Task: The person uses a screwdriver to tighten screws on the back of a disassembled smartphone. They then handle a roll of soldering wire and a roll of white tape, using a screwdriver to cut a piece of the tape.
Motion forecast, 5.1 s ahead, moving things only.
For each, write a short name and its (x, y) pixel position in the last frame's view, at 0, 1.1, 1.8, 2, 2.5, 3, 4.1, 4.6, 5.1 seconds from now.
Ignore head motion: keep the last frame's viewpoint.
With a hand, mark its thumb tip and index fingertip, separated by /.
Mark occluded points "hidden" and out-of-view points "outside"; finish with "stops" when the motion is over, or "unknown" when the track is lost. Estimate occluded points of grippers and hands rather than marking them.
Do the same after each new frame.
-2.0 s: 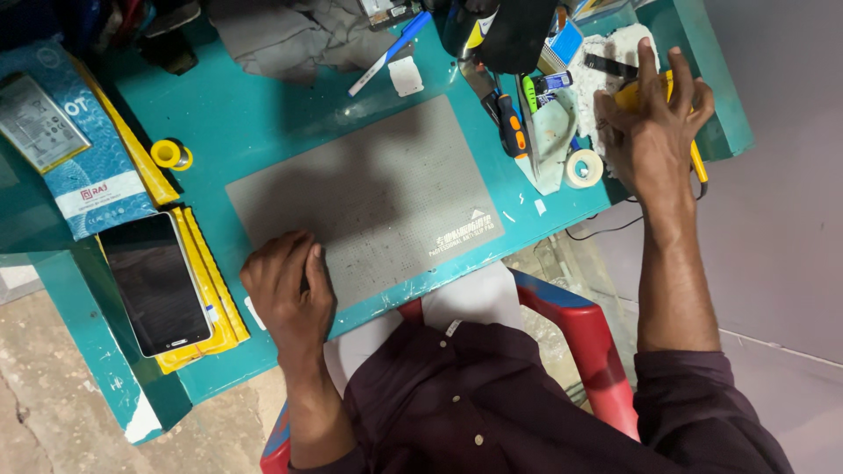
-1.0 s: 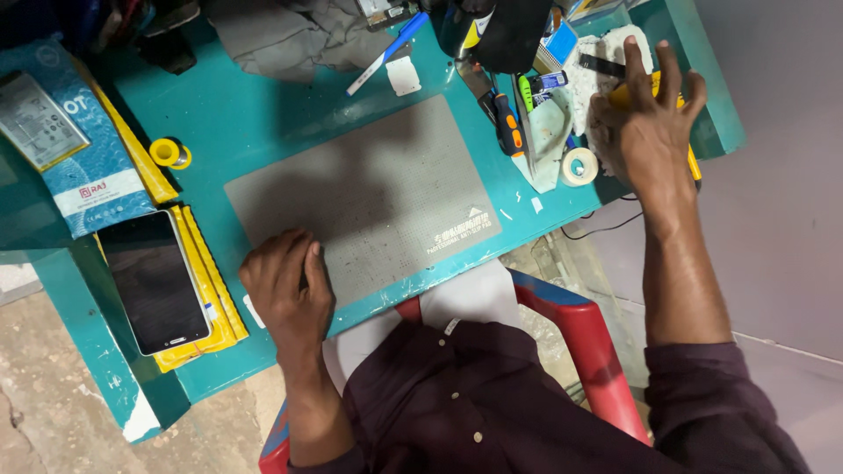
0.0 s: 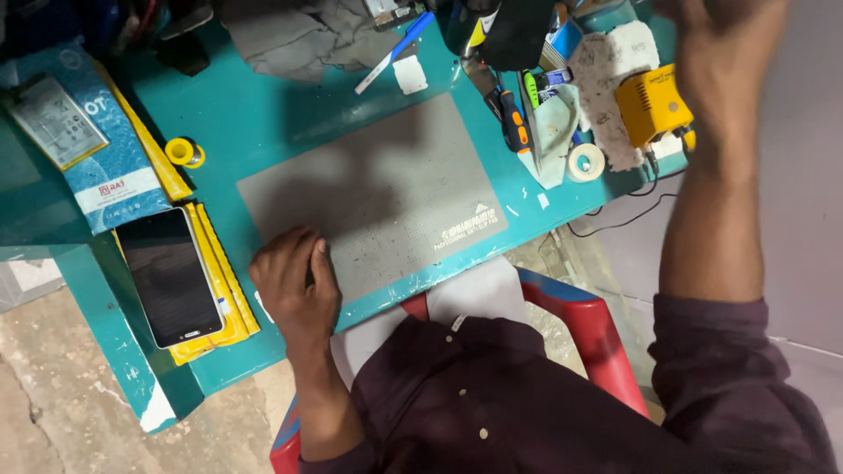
yellow soldering station box: (653, 105) (660, 80) (644, 77) stops

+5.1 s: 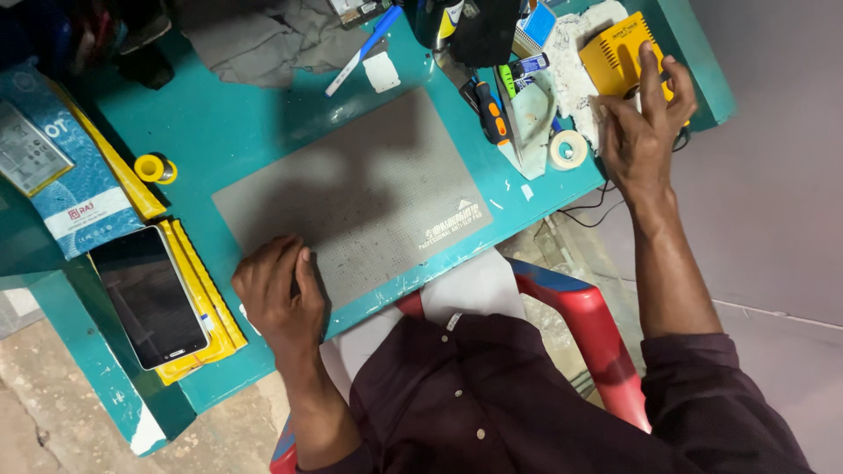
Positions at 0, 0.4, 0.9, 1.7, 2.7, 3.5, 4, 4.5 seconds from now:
roll of white tape: (566, 150) (566, 150) (566, 150) (566, 150) (566, 150) (573, 153) (555, 201) (440, 235)
left hand: (304, 248)/(300, 243) (303, 248)/(300, 241) (305, 247)/(300, 240) (306, 249)/(302, 242) (310, 248)/(303, 241) (315, 249)/(309, 243) (311, 248)/(306, 242) (442, 263)/(415, 233)
right hand: (606, 116)/(603, 112) (597, 119)/(599, 116) (594, 120)/(592, 117) (593, 119)/(596, 121) (509, 247)/(523, 251) (557, 172)/(580, 135) (573, 208)/(557, 195) (454, 252)/(458, 233)

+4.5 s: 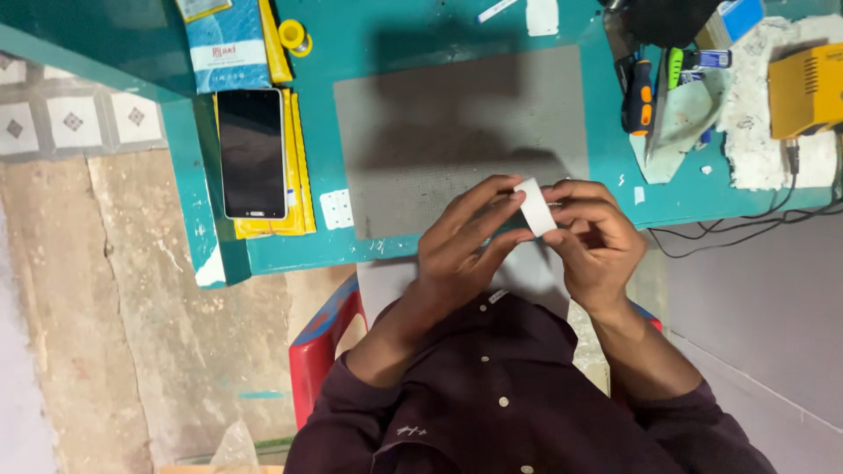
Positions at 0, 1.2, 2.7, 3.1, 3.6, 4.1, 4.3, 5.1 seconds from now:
roll of white tape: (535, 207) (541, 222) (524, 232) (517, 232) (514, 221) (507, 221) (508, 228) (564, 256)
left hand: (533, 236)/(523, 194) (516, 241)/(516, 242) (511, 248)/(504, 208) (510, 229)/(512, 201) (504, 218)/(507, 199) (493, 222)/(484, 191) (500, 227)/(483, 196) (557, 261)/(538, 210)
right hand: (543, 230)/(556, 213) (519, 255)/(535, 239) (539, 252)/(554, 235) (539, 240)/(550, 240) (541, 231)/(551, 245) (547, 235)/(547, 246) (534, 247)/(542, 240) (558, 238)/(537, 240)

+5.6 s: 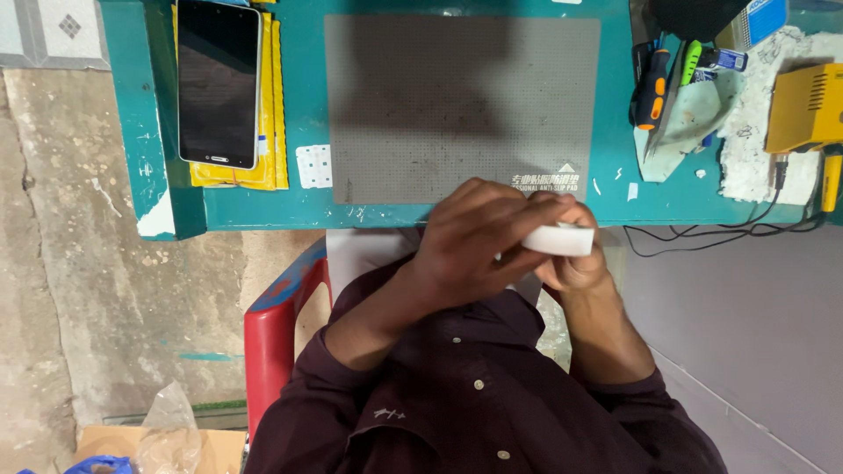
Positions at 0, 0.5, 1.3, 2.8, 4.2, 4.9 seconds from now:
roll of white tape: (558, 238) (525, 198) (496, 206) (480, 194) (463, 215) (461, 219)
left hand: (564, 245)/(563, 201) (509, 191)/(517, 168) (509, 240)/(508, 173) (491, 207)/(496, 173) (467, 230)/(475, 200) (462, 235)/(474, 204)
right hand: (573, 237)/(534, 216) (564, 217)/(554, 216) (533, 209)/(540, 199) (510, 201)/(510, 189) (497, 229)/(489, 211) (513, 221)/(522, 205)

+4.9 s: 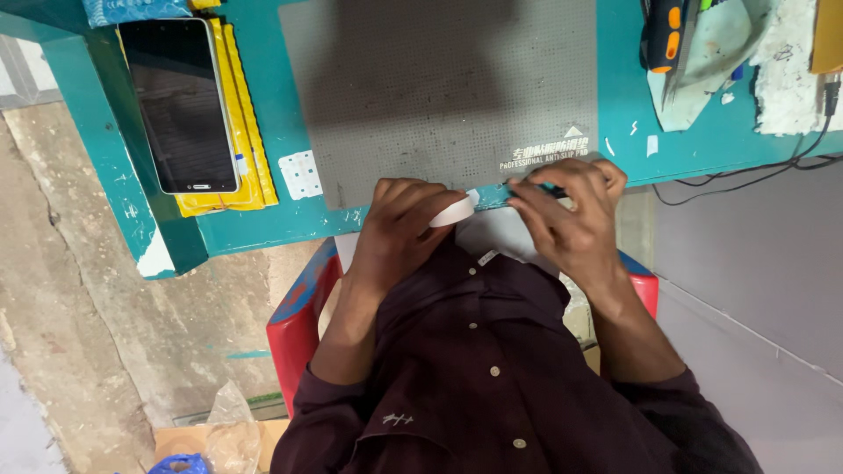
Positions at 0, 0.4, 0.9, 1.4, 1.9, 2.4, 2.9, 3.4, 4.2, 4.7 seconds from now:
right hand: (508, 203)/(515, 185) (509, 204)/(507, 194) (542, 183)/(556, 181) (808, 134)/(809, 128) (778, 121)/(783, 119) (776, 123)/(797, 115) (798, 129)/(805, 120) (777, 161)/(782, 131) (771, 163)/(780, 133) (770, 158)/(777, 134)

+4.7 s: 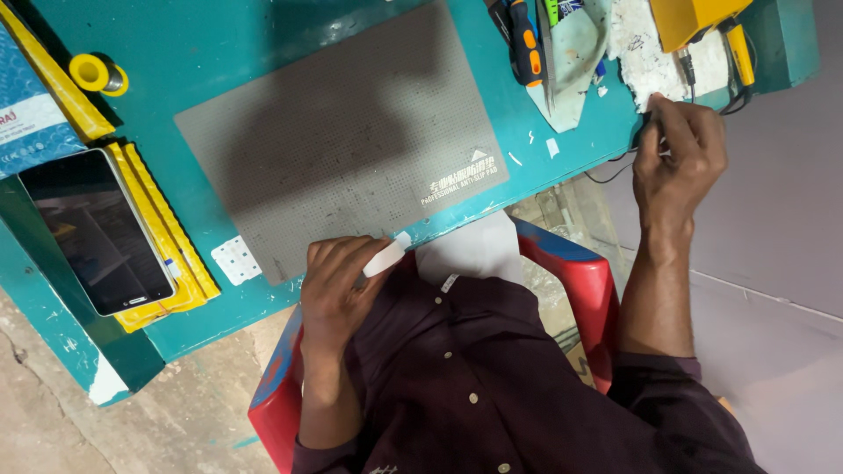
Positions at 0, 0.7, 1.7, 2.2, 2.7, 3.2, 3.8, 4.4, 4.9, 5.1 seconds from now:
roll of white tape: (383, 258) (385, 258) (383, 262) (380, 265) (381, 262) (382, 262) (378, 263) (364, 271) (367, 263) (367, 263)
black and orange screwdriver: (526, 49) (526, 49) (565, 115) (503, 248) (482, 268) (464, 273) (467, 278) (455, 277) stops
left hand: (395, 262)/(383, 240) (393, 270)/(384, 241) (393, 268)/(383, 244) (389, 273)/(379, 249) (389, 272)/(380, 245) (390, 274)/(381, 245) (385, 273)/(375, 248) (362, 288)/(360, 248) (359, 281)/(368, 241) (360, 284)/(369, 242)
right hand: (658, 125)/(655, 104) (641, 125)/(634, 96) (548, 125)/(554, 102) (484, 258)/(501, 230) (458, 276)/(476, 253) (427, 276)/(448, 243) (428, 278)/(451, 258) (419, 277)/(431, 259) (416, 276)/(437, 264) (415, 277)/(434, 267)

